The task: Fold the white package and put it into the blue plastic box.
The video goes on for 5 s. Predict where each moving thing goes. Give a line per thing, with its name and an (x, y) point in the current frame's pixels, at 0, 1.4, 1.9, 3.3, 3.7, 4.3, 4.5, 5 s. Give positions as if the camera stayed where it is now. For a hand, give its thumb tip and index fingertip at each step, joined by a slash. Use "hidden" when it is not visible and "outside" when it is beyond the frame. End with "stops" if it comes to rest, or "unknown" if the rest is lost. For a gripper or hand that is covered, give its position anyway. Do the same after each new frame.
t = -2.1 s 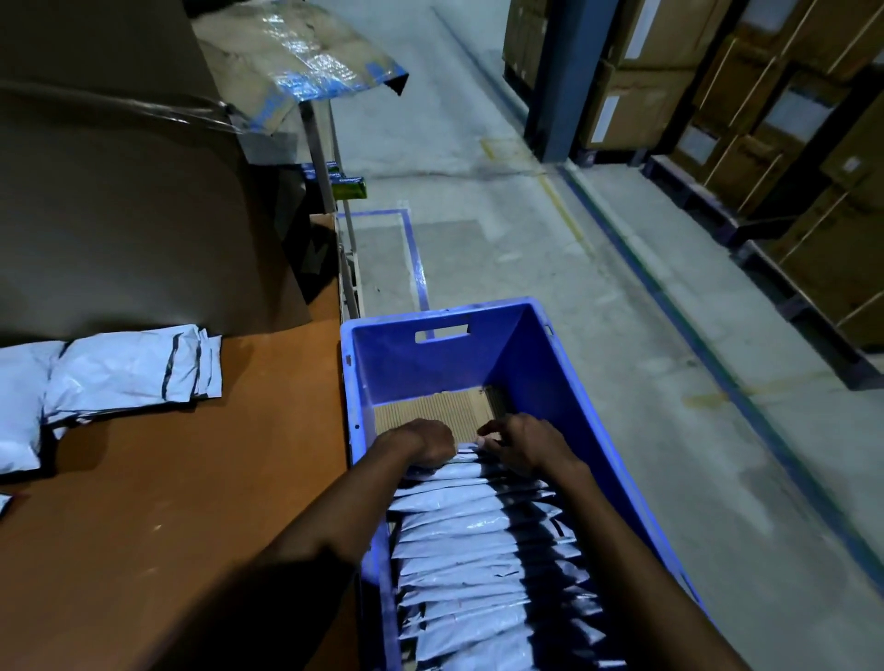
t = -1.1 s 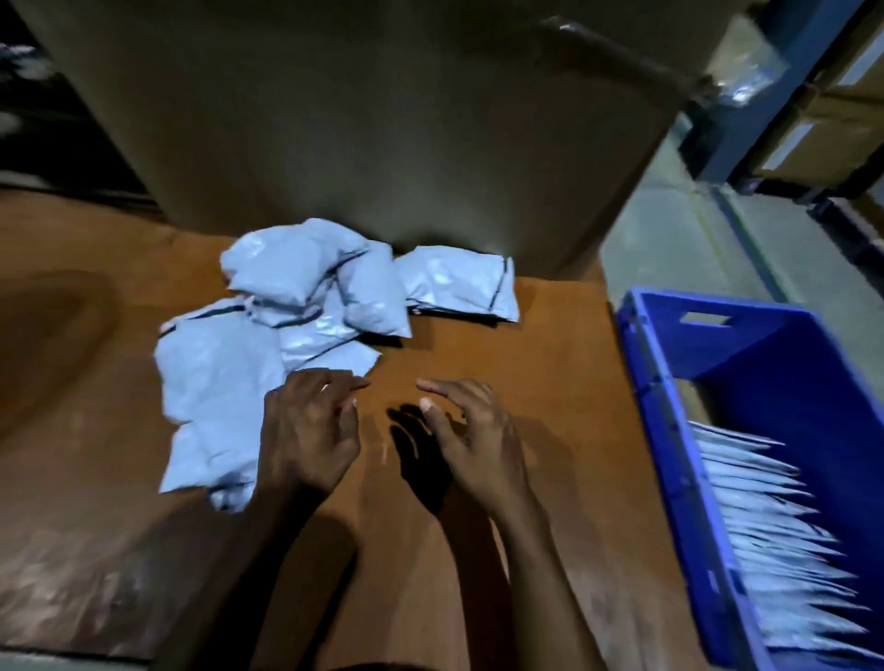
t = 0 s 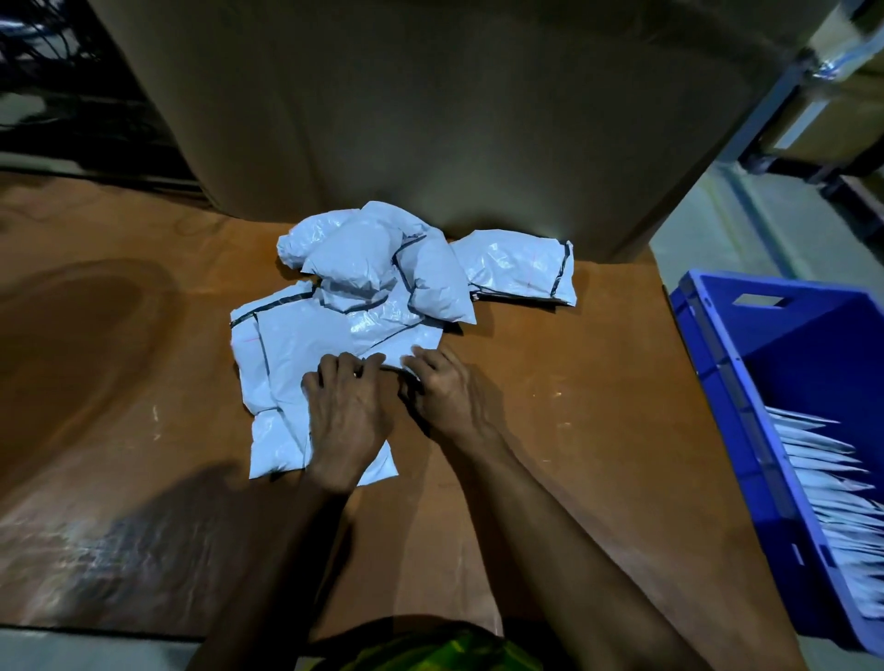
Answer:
white plastic mailer package: (405, 347) (521, 394) stops
left hand: (358, 405)/(369, 368) (514, 397)/(504, 357) (513, 406)/(507, 364) (447, 456)/(446, 425) (439, 462)/(439, 438) (454, 432)/(464, 416) (445, 434)/(459, 414) (433, 464)/(458, 427)
right hand: (411, 384)/(411, 362) (534, 392)/(538, 360) (532, 397)/(539, 365) (456, 407)/(448, 388) (472, 405)/(461, 389) (488, 435)/(484, 416) (498, 426)/(485, 410) (476, 403)/(466, 391)

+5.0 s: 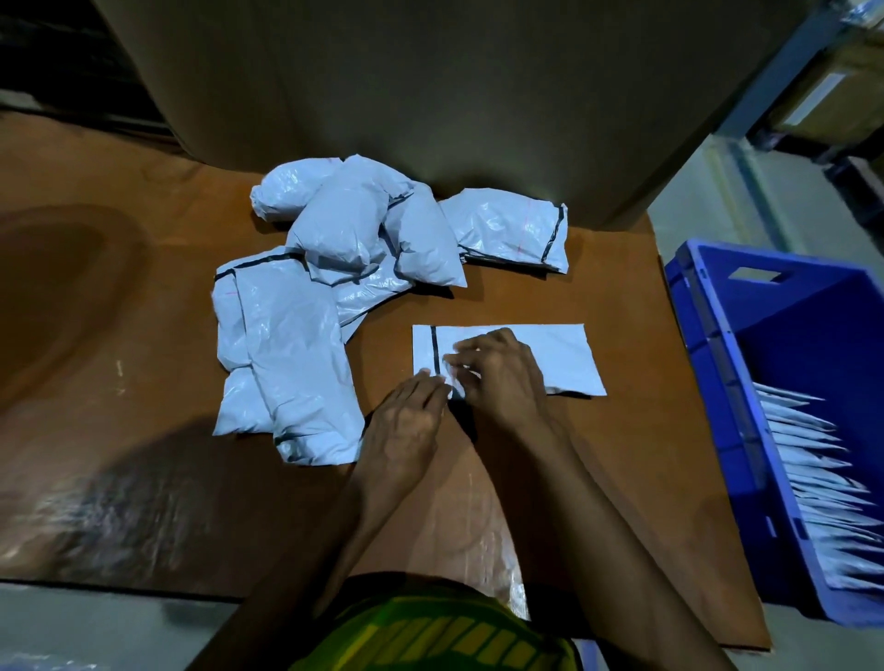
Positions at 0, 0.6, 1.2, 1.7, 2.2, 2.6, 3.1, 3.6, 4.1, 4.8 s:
white plastic mailer package: (507, 360) (499, 361) (504, 354) (496, 359) (501, 362) (505, 364) (501, 366) (502, 363) (546, 308) (517, 363)
left hand: (412, 429)/(439, 393) (426, 374)/(434, 349) (478, 393)/(491, 371) (480, 389)/(498, 364) (494, 375)/(504, 349) (501, 375)/(509, 354) (516, 372)/(505, 327) (518, 373)/(505, 326) (495, 309)/(505, 295) (523, 386)/(534, 376)
right hand: (459, 369)/(449, 356) (500, 353)/(489, 342) (514, 383)/(506, 372) (530, 347)/(527, 343) (560, 352)/(553, 338) (563, 375)/(564, 359) (533, 363)/(525, 330) (519, 358)/(522, 325) (580, 313)/(578, 297) (556, 391)/(555, 377)

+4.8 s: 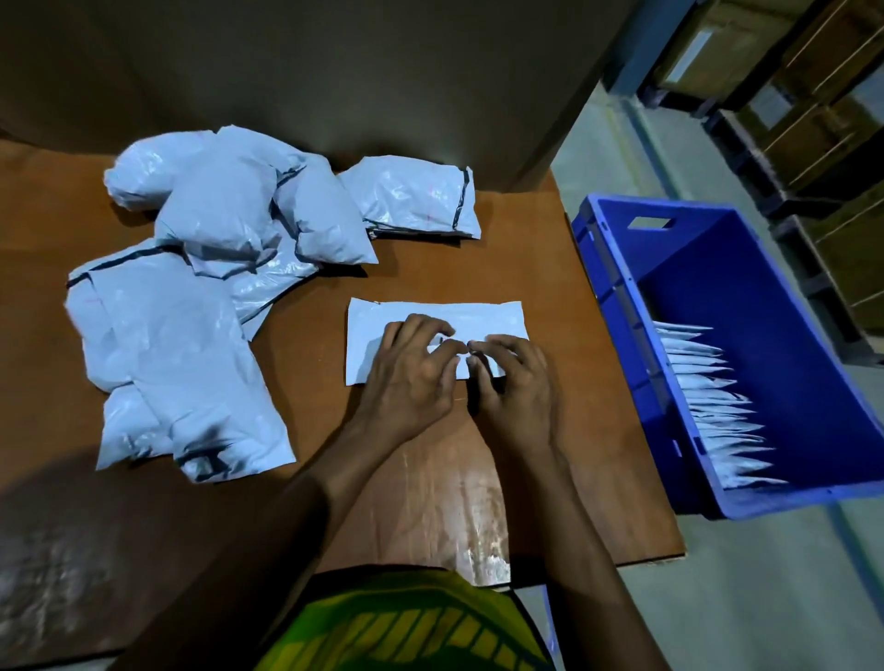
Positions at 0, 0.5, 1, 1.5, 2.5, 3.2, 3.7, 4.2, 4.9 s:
white plastic mailer package: (438, 336) (438, 339) (440, 342) (441, 340) (440, 337) (479, 333) (659, 275) (728, 279) (649, 320)
left hand: (446, 358)/(456, 347) (432, 370)/(440, 351) (436, 339)/(420, 289) (434, 338)/(424, 294) (418, 388)/(415, 374) (442, 376)/(448, 350) (615, 286)/(626, 271) (677, 271)/(684, 263) (624, 324)/(631, 307)
right hand: (479, 358)/(477, 345) (476, 333)/(480, 315) (453, 330)/(451, 298) (451, 327)/(455, 297) (491, 371)/(492, 375) (541, 358)/(547, 330) (721, 271)/(719, 263) (774, 296)/(773, 277) (669, 329)/(667, 312)

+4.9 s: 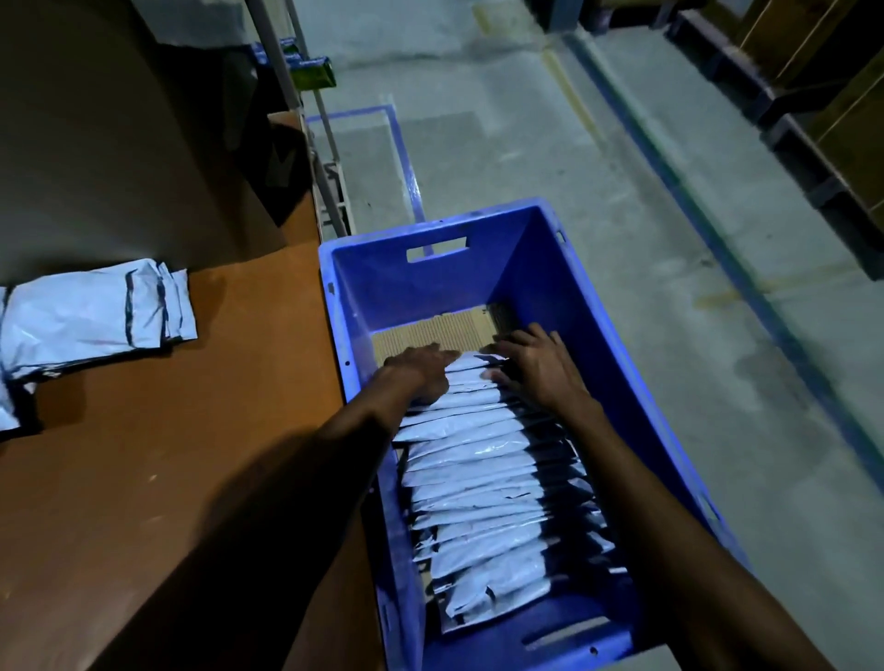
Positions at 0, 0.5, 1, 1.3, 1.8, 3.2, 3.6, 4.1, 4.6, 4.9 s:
white plastic mailer package: (468, 364) (463, 363) (472, 383) stops
white plastic mailer package: (6, 401) (6, 401) (6, 401) (6, 401) (6, 401) (6, 401) (6, 401) outside outside (97, 462)
left hand: (430, 380)/(455, 348) (446, 380)/(447, 354) (455, 402)/(454, 381) (447, 414)/(458, 388) (449, 412)/(460, 386) (62, 478)/(106, 442) outside outside outside outside
right hand: (485, 376)/(488, 350) (471, 369)/(473, 344) (477, 387)/(482, 370) (475, 399)/(479, 380) (481, 400)/(484, 379) (123, 478)/(127, 433) outside outside (51, 462)/outside (118, 499)/(76, 492)

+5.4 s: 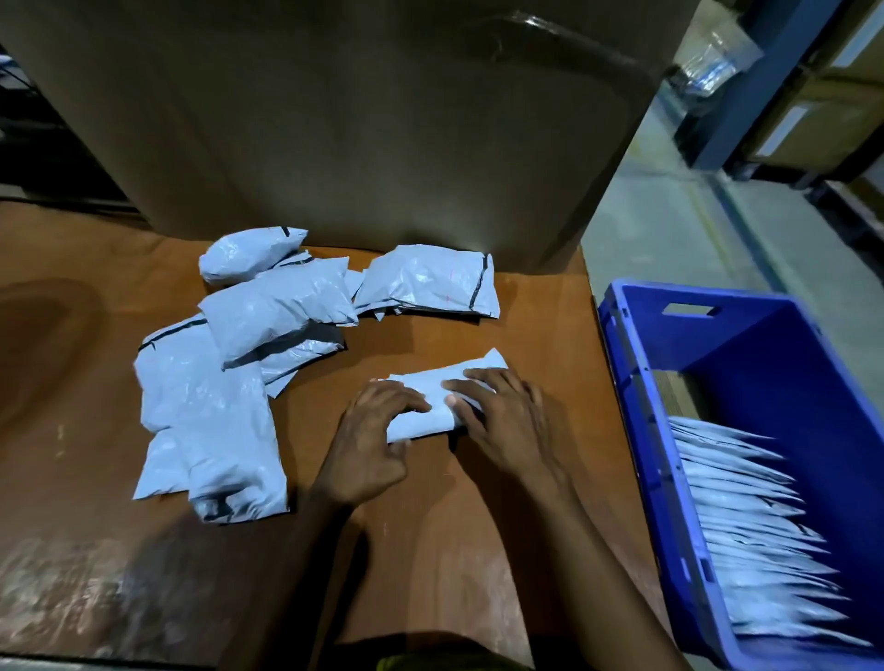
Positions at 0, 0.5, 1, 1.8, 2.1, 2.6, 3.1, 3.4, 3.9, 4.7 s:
white plastic mailer package: (439, 397) (440, 417) (438, 424) (437, 419) (435, 414) (436, 417) (432, 417) (428, 417) (430, 416) (442, 414)
left hand: (403, 447)/(425, 411) (450, 423)/(444, 378) (445, 427)/(439, 379) (447, 433)/(435, 389) (449, 433)/(437, 384) (462, 448)/(474, 421) (466, 448)/(474, 423) (463, 453)/(471, 433) (460, 422)/(462, 405) (426, 447)/(434, 431)
right hand: (455, 396)/(451, 386) (471, 415)/(464, 386) (468, 419)/(474, 380) (465, 426)/(465, 384) (459, 420)/(468, 372) (500, 443)/(499, 429) (496, 421)/(496, 411) (473, 400)/(473, 398) (484, 403)/(478, 398) (462, 424)/(451, 417)

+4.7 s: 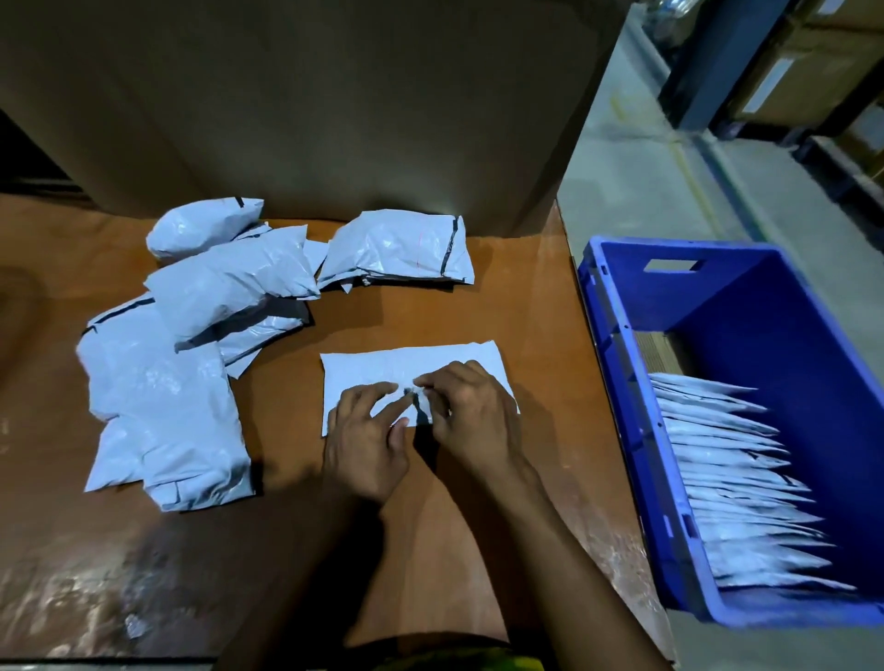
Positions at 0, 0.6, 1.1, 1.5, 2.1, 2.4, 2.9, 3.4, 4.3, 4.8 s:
white plastic mailer package: (417, 386) (415, 386) (414, 384) (419, 386) (418, 385) (418, 384) (439, 329) (443, 373) (440, 376) (434, 375)
left hand: (398, 420)/(407, 403) (363, 445)/(377, 413) (357, 446)/(380, 405) (397, 379)/(383, 335) (399, 387)/(389, 343) (405, 391)/(394, 343) (387, 359)/(399, 336) (423, 388)/(436, 373) (431, 385)/(423, 343) (402, 372)/(399, 345)
right hand: (433, 393)/(423, 387) (382, 369)/(364, 365) (381, 369)/(360, 366) (422, 369)/(417, 336) (421, 379)/(421, 344) (415, 381)/(417, 344) (493, 341)/(480, 318) (472, 392)/(468, 386) (454, 381)/(450, 349) (449, 374)/(447, 349)

